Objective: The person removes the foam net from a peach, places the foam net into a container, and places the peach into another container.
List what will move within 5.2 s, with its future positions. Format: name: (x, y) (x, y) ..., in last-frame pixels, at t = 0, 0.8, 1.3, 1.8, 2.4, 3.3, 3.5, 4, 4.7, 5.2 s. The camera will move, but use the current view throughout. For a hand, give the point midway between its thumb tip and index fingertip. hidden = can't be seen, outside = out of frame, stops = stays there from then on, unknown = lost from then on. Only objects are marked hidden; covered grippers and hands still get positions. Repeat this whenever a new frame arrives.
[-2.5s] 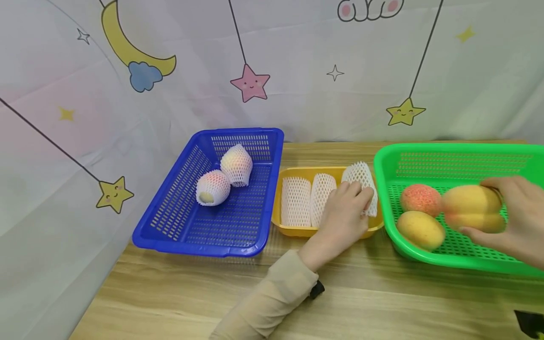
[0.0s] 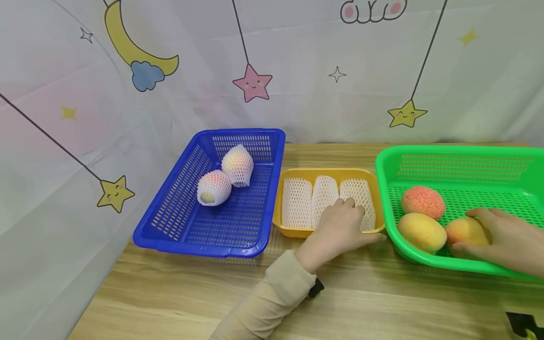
large yellow peach: (468, 236) (472, 229) (501, 200) stops
left hand: (365, 232) (362, 219) (358, 213) (352, 205) (353, 205) (335, 212) (326, 216) (289, 219) (254, 216) (231, 195)
right hand: (451, 228) (446, 218) (441, 217) (420, 219) (400, 222) (384, 225) (383, 227) stops

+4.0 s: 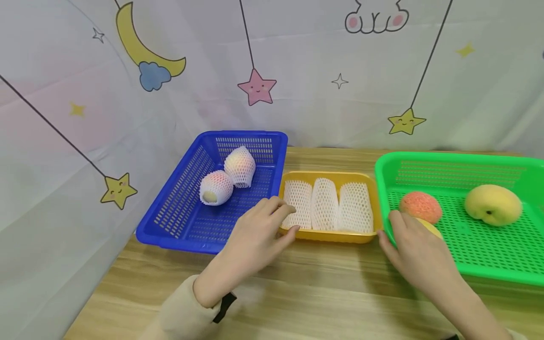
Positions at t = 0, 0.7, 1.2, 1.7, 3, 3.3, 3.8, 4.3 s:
left hand: (291, 218) (257, 215) (234, 194) (228, 188) (225, 178) (225, 180) stops

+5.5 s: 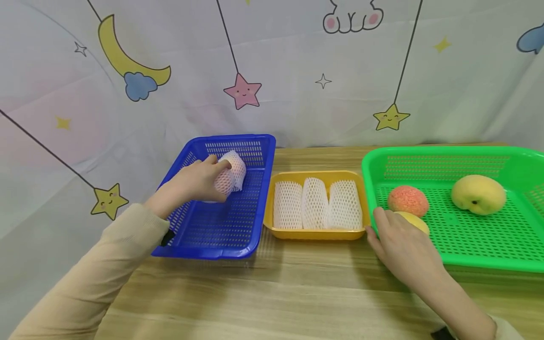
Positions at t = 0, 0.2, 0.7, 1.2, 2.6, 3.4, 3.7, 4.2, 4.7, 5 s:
red peach: (218, 183) (224, 178) (240, 171) (260, 176) (314, 214) (326, 228) (328, 233) (328, 234) (336, 237) (343, 240)
white foam net: (220, 183) (226, 178) (243, 170) (263, 176) (317, 213) (330, 228) (332, 232) (332, 235) (336, 238) (338, 241)
left hand: (224, 183) (228, 179) (242, 171) (263, 182) (314, 218) (317, 224) (319, 232) (321, 234) stops
right hand: (369, 227) (370, 227) (370, 228) (370, 228) (368, 229) (361, 221) (355, 227) (349, 232) (344, 236) (349, 239)

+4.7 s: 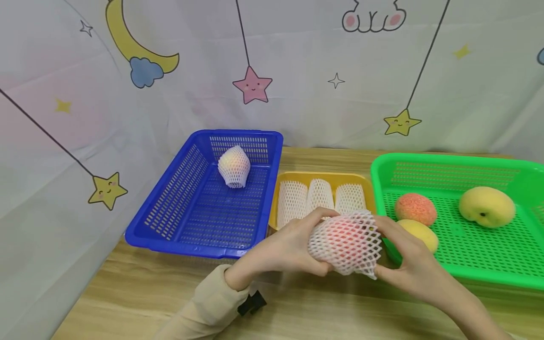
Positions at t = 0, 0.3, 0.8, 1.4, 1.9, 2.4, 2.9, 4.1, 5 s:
red peach: (346, 242) (353, 245) (357, 250) (370, 245) (381, 241) (400, 230) (422, 220) (460, 225) (463, 236)
white foam net: (346, 243) (347, 246) (348, 251) (354, 245) (357, 242) (355, 231) (342, 214) (303, 194) (303, 197)
left hand: (330, 240) (330, 242) (329, 245) (319, 249) (318, 247) (317, 236) (311, 223) (300, 204) (317, 216)
right hand: (354, 242) (359, 245) (359, 251) (372, 246) (378, 241) (391, 232) (410, 222) (448, 227) (450, 235)

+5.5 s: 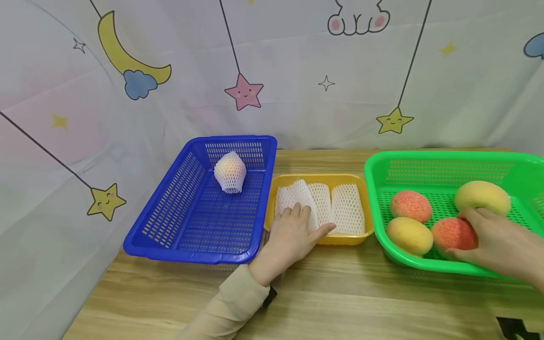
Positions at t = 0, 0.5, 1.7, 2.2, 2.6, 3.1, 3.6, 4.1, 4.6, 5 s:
red peach: (455, 237) (454, 241) (460, 248) stops
left hand: (314, 219) (315, 223) (311, 221) (305, 224) (302, 226) (292, 232) (280, 229) (265, 222) (252, 206) (244, 191)
right hand: (442, 236) (442, 235) (433, 226) (425, 227) (416, 226) (391, 223) (373, 228) (372, 230) stops

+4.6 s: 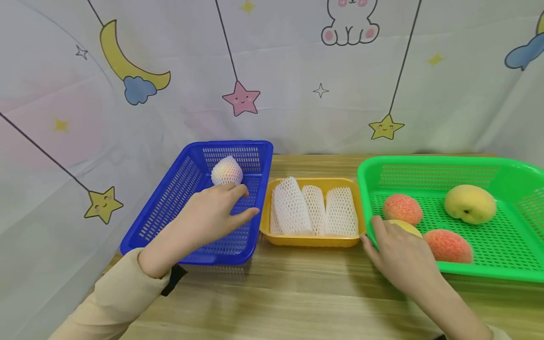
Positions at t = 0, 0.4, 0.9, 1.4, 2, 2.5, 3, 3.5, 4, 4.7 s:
left hand: (248, 207) (240, 193) (228, 172) (225, 163) (223, 162) (226, 162) (228, 166) (228, 167) (229, 170) (239, 165)

